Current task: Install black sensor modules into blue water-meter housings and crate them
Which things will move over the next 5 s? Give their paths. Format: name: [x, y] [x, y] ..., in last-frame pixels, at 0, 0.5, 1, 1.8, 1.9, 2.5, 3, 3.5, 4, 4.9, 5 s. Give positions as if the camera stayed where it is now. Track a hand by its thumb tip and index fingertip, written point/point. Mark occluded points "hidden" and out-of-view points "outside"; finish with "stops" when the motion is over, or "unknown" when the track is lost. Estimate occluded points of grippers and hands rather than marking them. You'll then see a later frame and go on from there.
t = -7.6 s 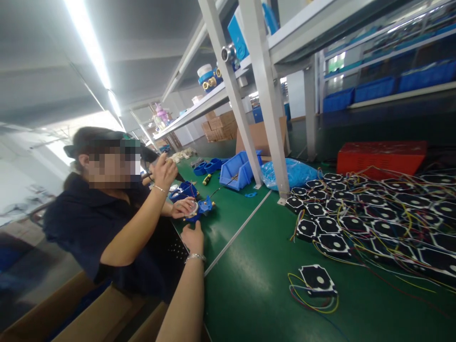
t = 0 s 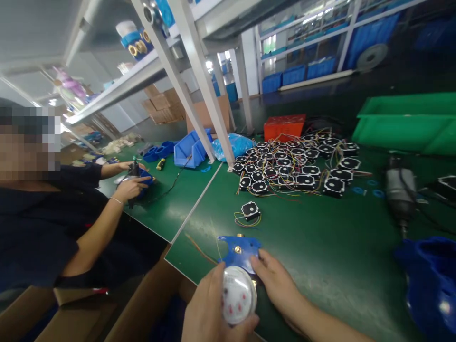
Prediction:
water meter with white dial and blue plate: [239, 278] [279, 297] [283, 299] [284, 294] [284, 293] [283, 288] [286, 298] [304, 300] [314, 310] [326, 324] [330, 330]
left hand: [244, 311]/[224, 264] [254, 248]/[248, 243] [260, 246]/[252, 251] [266, 246]/[255, 251] [266, 246]/[255, 251] [265, 244]/[258, 250] [260, 244]/[254, 249] [274, 255]/[271, 238] [288, 261]/[283, 240] outside/[319, 274] outside/[330, 289]
right hand: [248, 253]/[245, 256] [276, 252]/[272, 255] [272, 248]/[272, 255] [275, 241]/[267, 252] [274, 242]/[268, 253] [272, 243]/[269, 253] [277, 253]/[270, 253] [295, 252]/[275, 238] [304, 270]/[285, 243] [335, 339]/[312, 275] outside/[321, 289]

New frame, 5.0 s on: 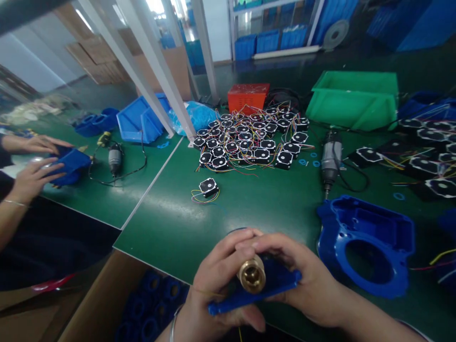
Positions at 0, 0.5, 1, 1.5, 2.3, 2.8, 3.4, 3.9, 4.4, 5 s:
water meter with white dial and blue plate: [253, 284] [261, 291] [262, 292] [249, 257] [257, 263] stops
blue plastic meter housing: [366, 244] [366, 244] [366, 244] [366, 244] [351, 236] [379, 208] [304, 182] [272, 221] [261, 226] [255, 229]
left hand: [261, 336]/[255, 252] [281, 337]/[267, 255] [282, 333]/[261, 247] [256, 208]/[255, 204] [227, 214]/[222, 208] [265, 232]/[253, 207] [263, 224]/[256, 215] [268, 229]/[260, 222] [263, 218]/[256, 225] [221, 200]/[226, 199]
right hand: [259, 300]/[249, 252] [269, 309]/[262, 258] [272, 311]/[263, 260] [336, 213]/[333, 185] [378, 207]/[387, 211] [385, 181]/[359, 173] [353, 176]/[327, 157] [319, 199]/[296, 183] [301, 207]/[281, 193] [299, 216]/[276, 194]

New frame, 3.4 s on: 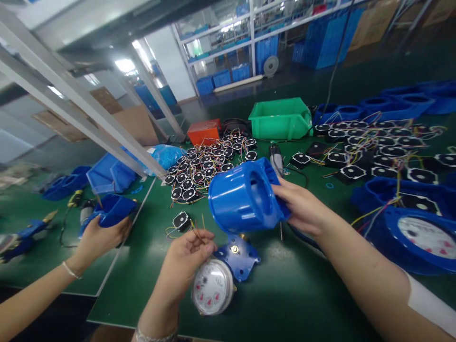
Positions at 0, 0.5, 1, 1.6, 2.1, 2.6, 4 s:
blue plastic meter housing: [247, 197] [230, 237] [222, 245] [216, 250] [219, 243] [222, 237] [218, 243]
left hand: [215, 244]/[212, 237] [218, 247]/[216, 242] [216, 238]/[213, 245] [179, 232]/[188, 229] [191, 236]/[197, 237] [210, 243]/[207, 241] [185, 231]/[195, 229]
right hand: [263, 188]/[255, 174] [248, 210]/[238, 200] [238, 220]/[231, 211] [235, 229]/[227, 213] [237, 223]/[231, 209] [237, 218]/[234, 206] [233, 224]/[231, 212]

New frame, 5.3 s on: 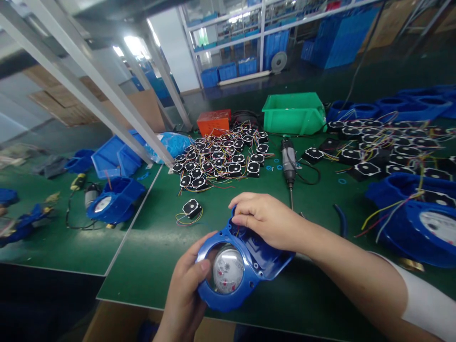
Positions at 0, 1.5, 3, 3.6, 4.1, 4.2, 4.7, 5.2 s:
water meter with white dial and blue plate: [232, 267] [252, 280] [253, 283] stops
blue plastic meter housing: [239, 261] [251, 267] [248, 271] stops
left hand: [210, 258]/[217, 234] [238, 256]/[230, 225] [230, 244]/[222, 225] [229, 245]/[223, 227] [220, 232]/[226, 229] [220, 232]/[224, 227] [226, 234]/[221, 226] [232, 240]/[223, 228]
right hand: [231, 218]/[239, 226] [273, 226]/[262, 219] [256, 222]/[248, 219] [257, 228]/[249, 219] [259, 222]/[248, 217] [258, 222]/[248, 217] [257, 224]/[247, 219] [259, 244]/[253, 219]

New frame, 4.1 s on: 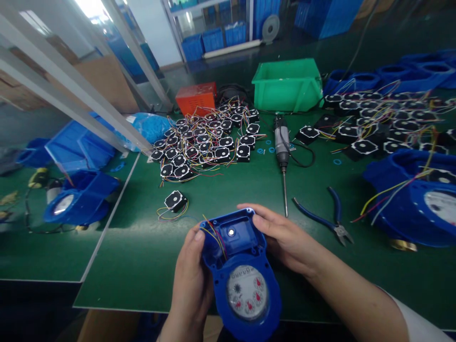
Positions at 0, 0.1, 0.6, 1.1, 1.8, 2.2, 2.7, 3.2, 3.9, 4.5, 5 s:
water meter with white dial and blue plate: [245, 282] [245, 281] [245, 281] [244, 281] [245, 280] [246, 264] [245, 277] [248, 277] [272, 272] stops
blue plastic meter housing: [239, 269] [240, 268] [240, 268] [240, 266] [241, 266] [242, 254] [241, 262] [244, 261] [264, 256] stops
black sensor module with wires: [175, 200] [175, 200] [175, 200] [175, 200] [175, 200] [175, 200] [175, 200] [175, 200] [175, 200] [178, 215] [180, 222]
left hand: [205, 229]/[214, 223] [205, 229]/[211, 221] [212, 231]/[208, 220] [219, 237]/[210, 222] [235, 245]/[211, 218] [231, 249]/[213, 218] [228, 247]/[210, 218] [234, 248]/[215, 218] [170, 211]/[158, 201] [177, 217]/[172, 218] [176, 234]/[174, 236]
right hand: [249, 217]/[238, 208] [249, 217]/[238, 207] [247, 218]/[237, 210] [249, 242]/[243, 210] [243, 202]/[238, 217] [245, 204]/[239, 215] [241, 204]/[237, 216] [244, 205]/[243, 212] [259, 203]/[255, 206] [270, 196]/[260, 196] [272, 203]/[262, 202]

